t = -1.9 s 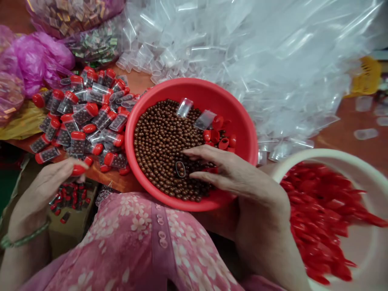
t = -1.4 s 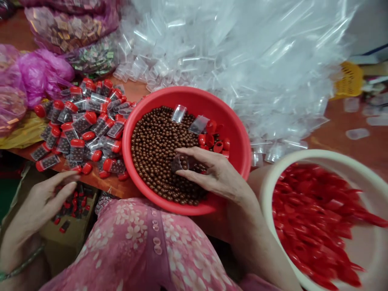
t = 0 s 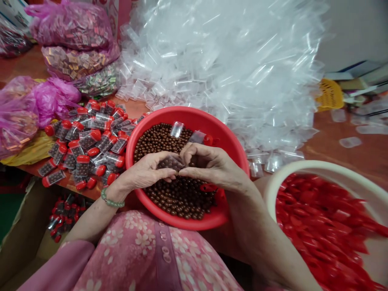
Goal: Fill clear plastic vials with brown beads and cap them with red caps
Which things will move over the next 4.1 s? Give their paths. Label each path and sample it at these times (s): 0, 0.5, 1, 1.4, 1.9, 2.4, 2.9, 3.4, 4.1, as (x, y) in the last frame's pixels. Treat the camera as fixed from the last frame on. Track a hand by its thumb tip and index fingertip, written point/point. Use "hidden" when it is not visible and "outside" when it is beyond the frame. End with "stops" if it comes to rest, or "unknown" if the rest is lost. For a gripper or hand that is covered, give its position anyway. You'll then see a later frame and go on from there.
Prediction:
clear plastic vial: (172, 164) (167, 169) (161, 154) (160, 149) (158, 151) stops
red plastic cap: hidden hidden hidden (204, 159) (184, 156) (178, 159) (176, 162) (175, 142) (163, 145)
left hand: (181, 174)/(184, 165) (179, 173)/(180, 168) (172, 157)/(172, 152) (171, 153)/(171, 147) (172, 154)/(171, 149) (174, 157)/(172, 154) (179, 163)/(169, 161) (180, 163)/(176, 158) (181, 164)/(163, 167)
right hand: (178, 172)/(188, 168) (203, 147)/(202, 149) (182, 129)/(183, 130) (203, 167)/(205, 164) (189, 166)/(187, 164) (179, 162)/(181, 153) (171, 168)/(172, 159) (175, 144)/(176, 136) (164, 149)/(166, 146)

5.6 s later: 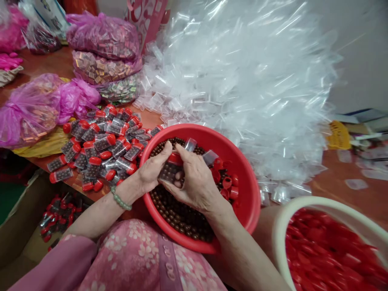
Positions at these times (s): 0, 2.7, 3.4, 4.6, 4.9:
clear plastic vial: (190, 146) (179, 173) (189, 173) (185, 170) (200, 167)
left hand: (174, 141)/(180, 168) (58, 189)/(59, 190) (192, 180)/(190, 155) (192, 177)/(192, 169) (203, 180)/(204, 173)
right hand: (162, 177)/(173, 146) (179, 184)/(165, 168) (190, 183)/(173, 167) (196, 184)/(201, 186) (232, 170)/(227, 170)

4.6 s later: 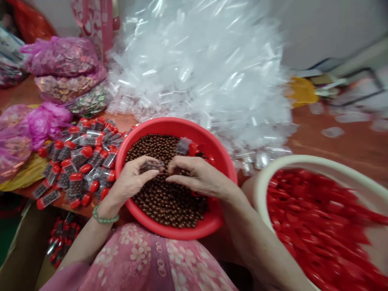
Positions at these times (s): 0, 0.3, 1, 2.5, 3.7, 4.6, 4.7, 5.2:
clear plastic vial: (152, 167) (153, 164) (155, 169) (141, 164) (150, 166) (151, 171) stops
red plastic cap: hidden (195, 149) (188, 150) (161, 164) (152, 157) (156, 161) (156, 161) (155, 165)
left hand: (160, 172)/(161, 164) (162, 174)/(164, 168) (167, 174)/(166, 168) (158, 167)/(150, 162) (161, 173)/(165, 163) (162, 177)/(164, 174) (163, 178)/(165, 173) (163, 180)/(160, 178)
right hand: (166, 178)/(171, 178) (200, 155)/(198, 155) (186, 152)/(188, 152) (159, 166)/(164, 159) (155, 162)/(150, 153) (157, 164)/(152, 157) (157, 164)/(153, 157) (156, 168)/(151, 163)

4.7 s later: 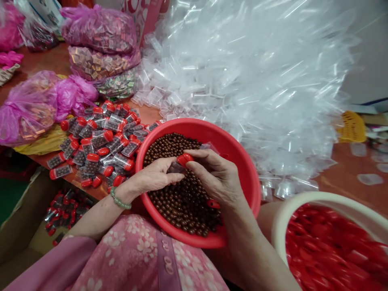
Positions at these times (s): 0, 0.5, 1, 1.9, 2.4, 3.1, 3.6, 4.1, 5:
clear plastic vial: (176, 167) (175, 169) (175, 169) (171, 170) (169, 173) (161, 171) hidden hidden hidden
clear plastic vial: (207, 148) (207, 148) (207, 148) (207, 148) (207, 148) (207, 148) (201, 145) (188, 165) (181, 169)
red plastic cap: (185, 159) (182, 163) (182, 163) (175, 159) (172, 161) (163, 160) hidden hidden hidden
left hand: (187, 178)/(189, 174) (188, 181)/(184, 178) (191, 181)/(178, 178) (189, 170)/(182, 176) (170, 152)/(179, 165) (162, 153)/(170, 161) unknown
right hand: (187, 162)/(183, 154) (184, 167)/(178, 160) (174, 176)/(177, 158) (164, 178)/(171, 150) (159, 180)/(168, 154) (155, 184)/(160, 153) (198, 147)/(201, 142) (181, 163)/(186, 165) (181, 167)/(180, 170)

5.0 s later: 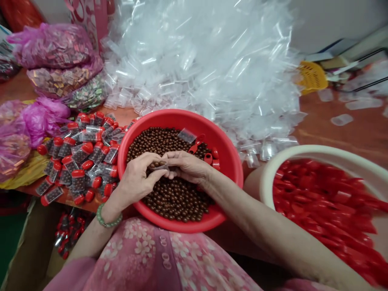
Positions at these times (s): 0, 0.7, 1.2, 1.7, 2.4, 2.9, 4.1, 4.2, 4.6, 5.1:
clear plastic vial: (159, 166) (159, 160) (155, 161) (155, 161) (152, 155) (148, 156) (147, 157) (146, 158) (145, 155) (149, 158)
red plastic cap: hidden hidden hidden hidden (191, 150) (187, 151) (150, 151) (149, 150) (153, 149) (154, 150)
left hand: (163, 170)/(168, 166) (167, 167)/(167, 163) (164, 167)/(164, 164) (163, 165)/(162, 160) (162, 160)/(160, 152) (161, 164)/(158, 152) (159, 155)/(157, 158) (157, 153)/(158, 155) (155, 148)/(158, 152) (163, 162)/(161, 156)
right hand: (159, 164)/(161, 166) (168, 164)/(164, 151) (165, 162)/(171, 160) (184, 153)/(180, 153) (203, 149)/(195, 149) (195, 151)/(195, 155) (162, 157)/(151, 156) (161, 158)/(150, 158) (162, 152)/(170, 140) (152, 160)/(147, 144)

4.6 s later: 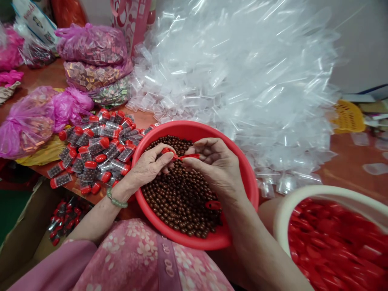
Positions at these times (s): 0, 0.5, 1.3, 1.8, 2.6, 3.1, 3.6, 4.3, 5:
clear plastic vial: (204, 149) (204, 149) (204, 149) (204, 149) (197, 150) (194, 156) (176, 171) (177, 169) (173, 165)
red plastic cap: (173, 154) (173, 155) (169, 159) (166, 158) hidden hidden hidden hidden hidden
left hand: (176, 153)/(176, 158) (181, 169)/(178, 162) (174, 174)/(175, 169) (176, 170)/(178, 159) unknown
right hand: (182, 159)/(192, 149) (171, 165)/(168, 149) (158, 175)/(168, 159) (157, 178)/(165, 156) (193, 155)/(193, 154) (196, 158)/(191, 159) (180, 175)/(170, 176) (180, 176)/(175, 167) (179, 172)/(171, 157)

